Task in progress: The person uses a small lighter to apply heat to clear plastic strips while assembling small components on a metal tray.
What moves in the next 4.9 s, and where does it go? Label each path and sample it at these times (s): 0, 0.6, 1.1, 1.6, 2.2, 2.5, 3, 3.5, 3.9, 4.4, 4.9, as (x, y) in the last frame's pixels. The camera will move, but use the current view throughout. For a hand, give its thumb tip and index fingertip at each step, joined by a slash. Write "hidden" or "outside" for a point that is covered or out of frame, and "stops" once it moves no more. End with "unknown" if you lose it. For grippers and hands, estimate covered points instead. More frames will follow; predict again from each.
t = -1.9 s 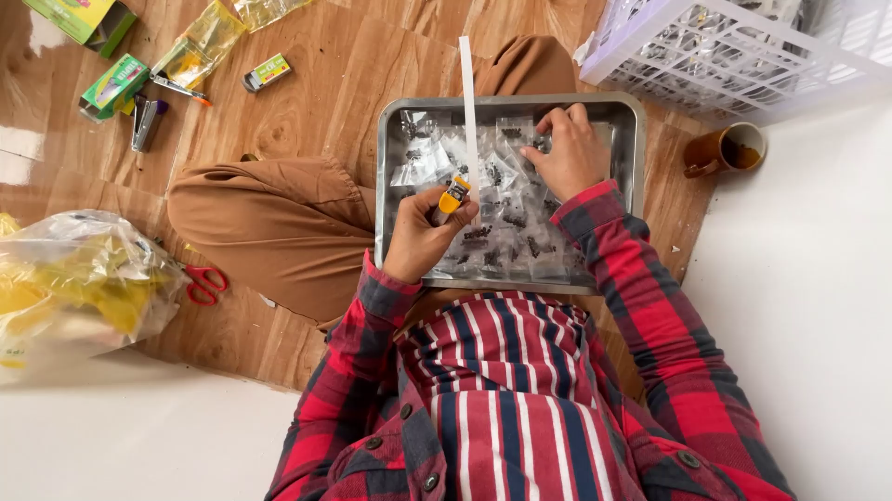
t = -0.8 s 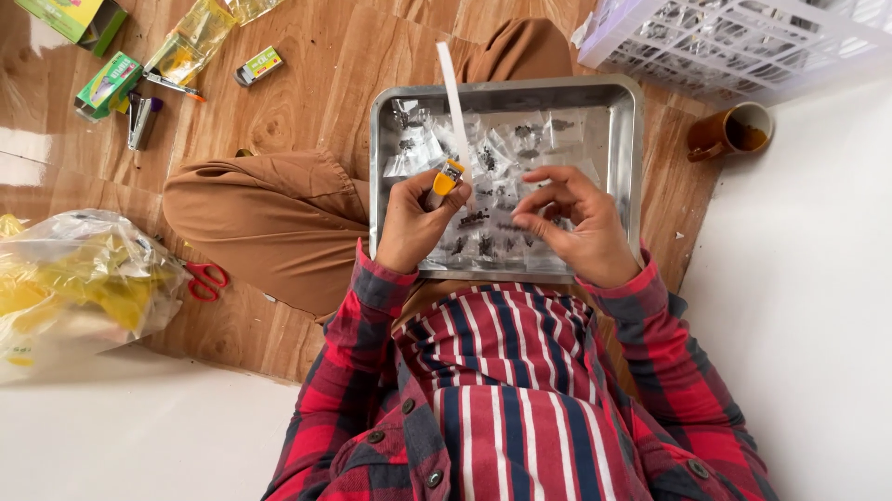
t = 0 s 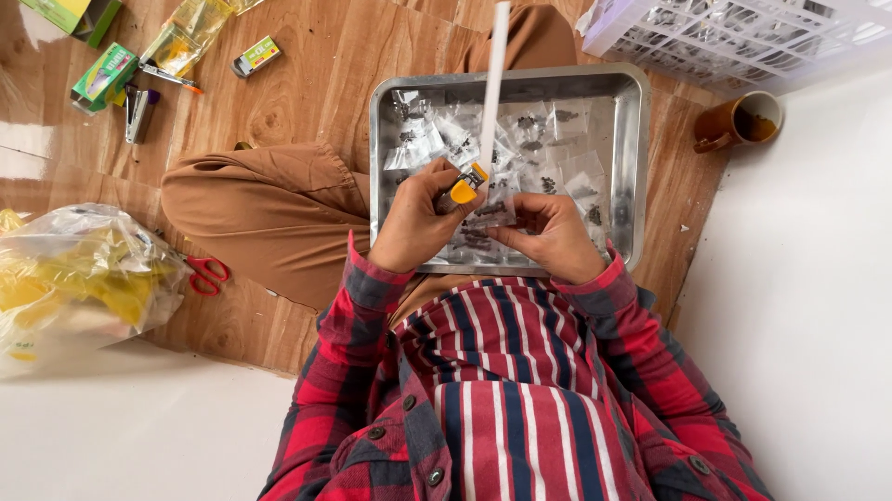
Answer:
yellow and black stapler: (461, 188) (464, 193) (462, 192) (465, 187) (469, 212) (470, 209) (465, 210) (447, 189) (428, 189) (443, 193) (462, 194)
long white strip: (493, 90) (459, 85) (462, 85) (474, 84) (469, 101) (454, 98) (461, 99) (483, 109) (459, 88) (492, 115) (508, 99)
small clear sachet of dark bits: (492, 209) (488, 214) (492, 211) (501, 205) (506, 215) (513, 213) (505, 213) (490, 218) hidden hidden hidden
left hand: (483, 194)/(470, 204) (477, 200)/(468, 207) (482, 194)/(470, 204) (492, 206)/(477, 181) (485, 231)/(484, 191) (485, 225)/(484, 195) (479, 222)/(478, 196) (487, 207)/(472, 205) (466, 205)/(452, 204) (484, 210)/(472, 205) (490, 207)/(480, 212)
right hand: (482, 233)/(488, 215) (483, 215)/(483, 210) (484, 211)/(484, 209) (484, 212)/(486, 203) (491, 219)/(496, 208) (480, 238)/(491, 189) (482, 235)/(493, 184) (479, 235)/(496, 183) (600, 191)/(576, 174) (558, 212)/(577, 193) (578, 191)/(575, 184)

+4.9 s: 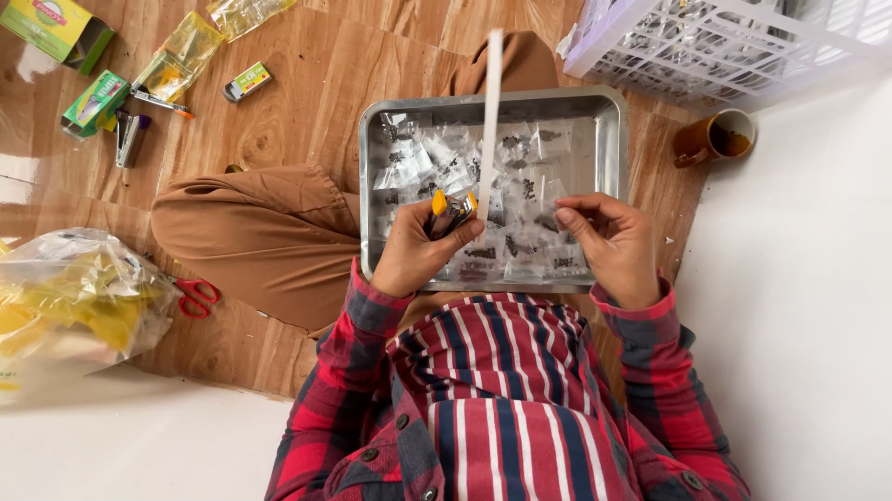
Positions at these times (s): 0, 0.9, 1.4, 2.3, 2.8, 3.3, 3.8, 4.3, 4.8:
yellow and black stapler: (449, 213) (444, 208) (455, 211) (453, 232) (459, 233) (459, 233) (460, 232) (457, 203) (501, 211)
long white strip: (491, 122) (443, 118) (457, 109) (473, 122) (446, 131) (449, 124) (448, 127) (489, 139) (453, 121)
small clear sachet of dark bits: (551, 216) (483, 241) (485, 238) (492, 241) (495, 238) (496, 239) (498, 237) (500, 233) hidden
left hand: (477, 225)/(467, 230) (480, 221)/(444, 240) (487, 221)/(452, 237) (468, 248)/(468, 205) (475, 249)/(474, 219) (475, 247)/(473, 218) (476, 245)/(473, 219) (461, 210)/(468, 203) (495, 223)/(494, 199)
right hand: (560, 208)/(557, 201) (471, 262)/(478, 236) (473, 240)/(477, 238) (479, 240)/(486, 231) (474, 256)/(483, 219) (480, 239)/(480, 232) (472, 254)/(484, 209) (488, 227)/(507, 181) (501, 216)/(505, 187)

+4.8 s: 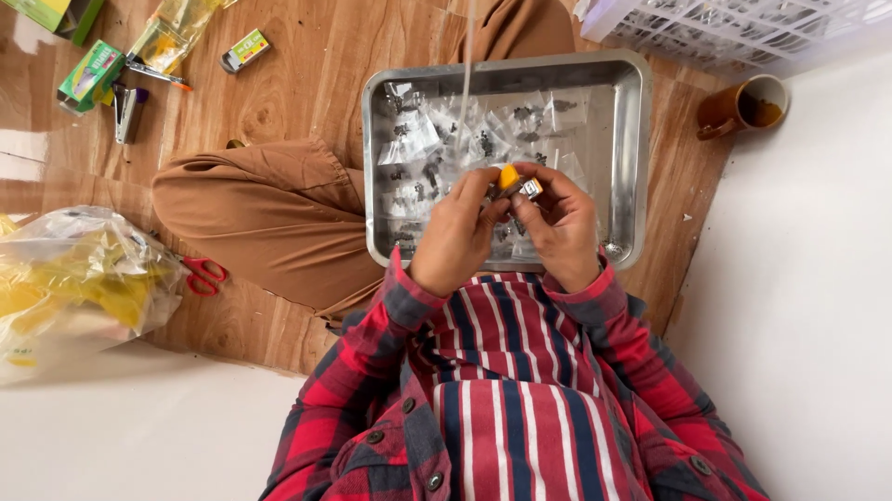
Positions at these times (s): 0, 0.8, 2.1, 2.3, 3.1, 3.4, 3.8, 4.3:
yellow and black stapler: (513, 188) (533, 199) (515, 181) (490, 170) (585, 182) (582, 170) (587, 175) (594, 177)
left hand: (506, 200)/(505, 175) (526, 216)/(525, 183) (496, 203)/(505, 219) (481, 193)/(496, 211) (230, 56)/(240, 52) (232, 70)/(239, 62) (225, 67)/(234, 62) (246, 63)/(246, 60)
right hand: (512, 194)/(517, 162) (530, 199)/(541, 164) (524, 217)/(502, 159) (497, 237)/(484, 141) (629, 131)/(601, 151) (627, 116)/(600, 135) (635, 121)/(607, 140) (641, 124)/(616, 141)

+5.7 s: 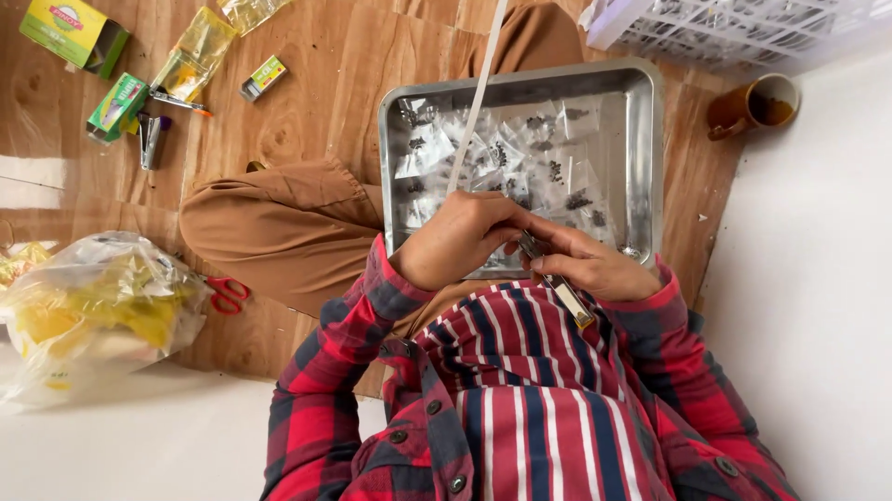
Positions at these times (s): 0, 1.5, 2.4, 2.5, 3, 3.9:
yellow and black stapler: (553, 278) (547, 220) (502, 225) (486, 220) (380, 191) (401, 203)
long white strip: (478, 95) (478, 95) (478, 95) (478, 95) (470, 101) (432, 96)
left hand: (523, 227)/(524, 230) (532, 289)/(514, 184) (531, 264)/(504, 188) (516, 248)/(497, 201) (402, 187)/(400, 174) (449, 186)/(441, 189)
right hand: (533, 263)/(502, 211) (560, 179)/(533, 170) (523, 224)/(497, 220) (529, 212)/(493, 214) (446, 118)/(479, 88) (497, 218)/(510, 196)

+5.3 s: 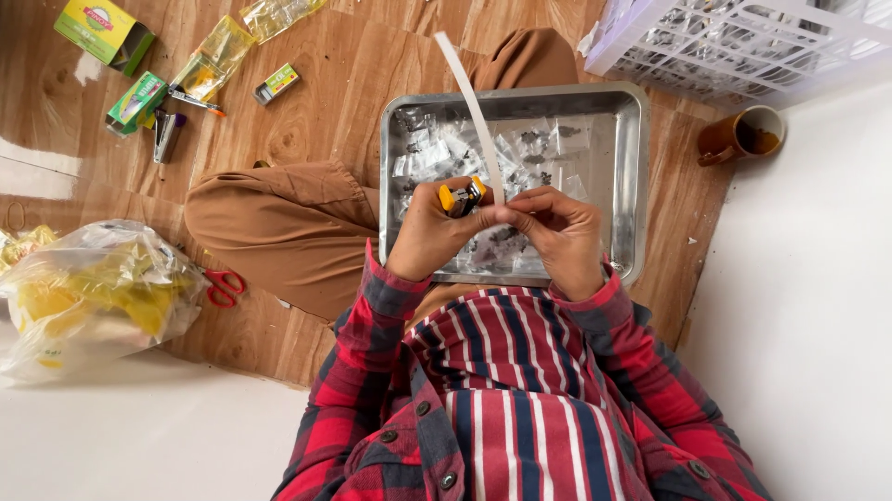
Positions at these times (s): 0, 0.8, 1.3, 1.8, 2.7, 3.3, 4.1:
yellow and black stapler: (461, 196) (455, 193) (462, 195) (447, 186) (478, 221) (484, 218) (396, 170)
long white strip: (477, 114) (460, 101) (473, 105) (501, 106) (494, 110) (493, 111) (419, 97)
small clear sachet of dark bits: (502, 230) (500, 224) (503, 228) (512, 217) (518, 228) (517, 227) (443, 198)
left hand: (520, 209)/(496, 217) (491, 202)/(471, 210) (499, 205)/(474, 213) (490, 207)/(481, 172) (495, 243)/(496, 194) (503, 232)/(504, 210) (445, 170)/(436, 168)
right hand: (496, 212)/(507, 208) (483, 243)/(485, 220) (488, 227)/(489, 222) (494, 218)/(497, 220) (498, 229)/(503, 218) (504, 232)/(515, 208) (517, 251)/(535, 237)

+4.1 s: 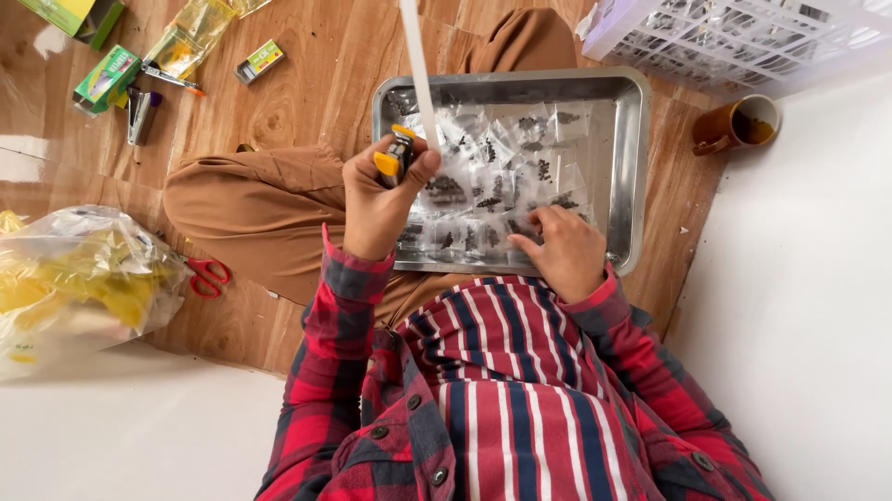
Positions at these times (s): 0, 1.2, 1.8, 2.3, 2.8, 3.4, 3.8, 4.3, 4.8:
yellow and black stapler: (394, 156) (468, 176) (481, 185) (476, 165) (483, 209) (493, 205) (463, 154) (417, 162) (483, 207)
long white strip: (420, 77) (488, 86) (491, 81) (516, 91) (485, 89) (484, 92) (494, 83) (456, 92) (568, 115)
small clear sachet of dark bits: (443, 186) (500, 242) (504, 242) (516, 235) (513, 226) (509, 216) (507, 209) (460, 211) hidden
small clear sachet of dark bits: (527, 227) (506, 210) (516, 210) (526, 205) (522, 215) (529, 215) (509, 191) (458, 198) (511, 226)
small clear sachet of dark bits: hidden hidden hidden hidden hidden hidden hidden (521, 228) (541, 212)
left hand: (446, 156)/(437, 154) (501, 180)/(475, 204) (510, 186)/(493, 198) (486, 183)/(483, 132) (496, 230)/(499, 185) (507, 221)/(508, 190) (520, 173)/(503, 164) (466, 169)/(455, 168) (516, 219)/(501, 222)
right hand: (515, 241)/(533, 226) (489, 239)/(497, 213) (501, 212)/(502, 204) (503, 203)/(503, 198) (501, 214)/(504, 205) (508, 219)/(519, 194) (516, 214)/(546, 157) (528, 240)/(530, 240) (545, 193)/(537, 187)

